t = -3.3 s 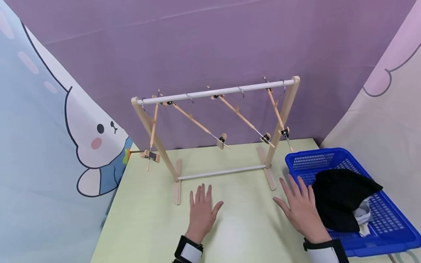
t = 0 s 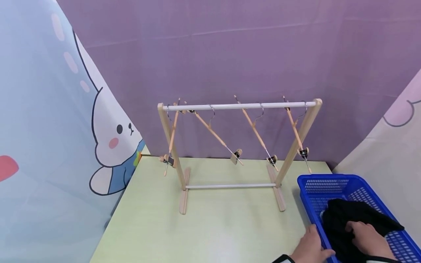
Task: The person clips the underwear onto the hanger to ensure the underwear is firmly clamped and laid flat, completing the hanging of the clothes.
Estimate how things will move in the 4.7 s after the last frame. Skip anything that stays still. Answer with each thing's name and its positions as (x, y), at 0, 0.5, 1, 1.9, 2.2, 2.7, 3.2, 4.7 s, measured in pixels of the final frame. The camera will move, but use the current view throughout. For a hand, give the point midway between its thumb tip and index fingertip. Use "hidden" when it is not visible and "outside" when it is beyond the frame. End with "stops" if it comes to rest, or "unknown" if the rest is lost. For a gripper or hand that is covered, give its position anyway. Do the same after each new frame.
black boxer briefs: (352, 221) (342, 221) (342, 206) (308, 215) (301, 217) (277, 229) (262, 209) (233, 226)
right hand: (351, 238) (357, 214) (363, 196) (322, 200) (311, 207) (283, 217) (285, 210) (256, 219)

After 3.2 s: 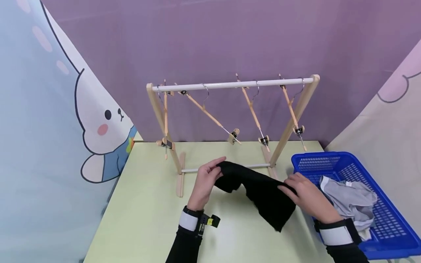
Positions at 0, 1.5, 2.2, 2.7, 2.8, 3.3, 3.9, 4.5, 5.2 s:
black boxer briefs: (260, 190) (230, 208) stops
left hand: (222, 163) (210, 201) (208, 199) (165, 137) (165, 131) (173, 134) stops
right hand: (281, 190) (252, 200) (255, 203) (255, 203) (255, 203) (254, 203) (285, 145) (291, 127) (291, 121)

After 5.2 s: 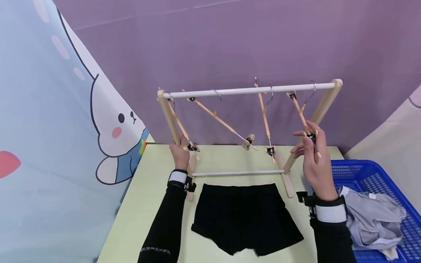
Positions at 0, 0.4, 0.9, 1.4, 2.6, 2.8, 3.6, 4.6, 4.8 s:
wooden clip hanger: (301, 115) (304, 112) (295, 147) (269, 171) (233, 180) stops
right hand: (307, 129) (310, 136) (307, 166) (284, 177) (252, 176) (255, 179) stops

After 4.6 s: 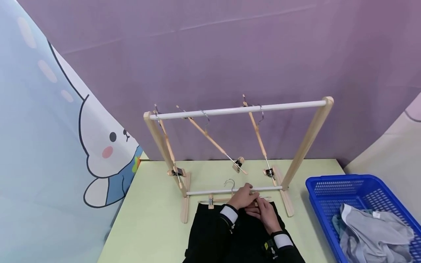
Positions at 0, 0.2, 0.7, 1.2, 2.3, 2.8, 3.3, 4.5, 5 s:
wooden clip hanger: (232, 199) (232, 198) (231, 199) (230, 195) (234, 195) (236, 197) (239, 198) stops
left hand: (255, 190) (258, 194) (257, 195) (254, 185) (259, 185) (260, 189) (239, 185) (207, 206) (210, 211)
right hand: (254, 198) (253, 198) (254, 203) (272, 203) (263, 198) (264, 196) (269, 198) (229, 191) (216, 199)

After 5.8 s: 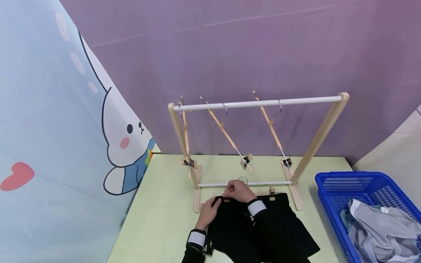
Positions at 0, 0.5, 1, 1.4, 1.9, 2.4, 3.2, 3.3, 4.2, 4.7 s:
left hand: (221, 198) (222, 200) (222, 199) (221, 201) (218, 201) (218, 201) (206, 193) (203, 191) (189, 150) (190, 149)
right hand: (223, 194) (224, 195) (224, 194) (223, 196) (238, 187) (269, 194) stops

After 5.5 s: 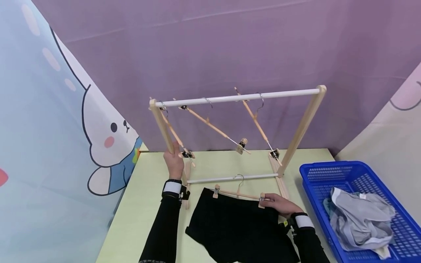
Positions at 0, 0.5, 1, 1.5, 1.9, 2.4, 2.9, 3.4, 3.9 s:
black boxer briefs: (237, 227) (239, 220) (267, 193) (292, 159) (287, 140) (279, 142) (290, 143) stops
wooden clip hanger: (238, 194) (243, 187) (272, 166) (301, 139) (299, 121) (289, 121) stops
left hand: (176, 147) (176, 147) (176, 148) (176, 148) (176, 148) (176, 148) (176, 148) (177, 146) (182, 186)
right hand: (259, 204) (263, 198) (291, 182) (318, 167) (317, 148) (307, 148) (304, 186) (285, 214) (284, 216)

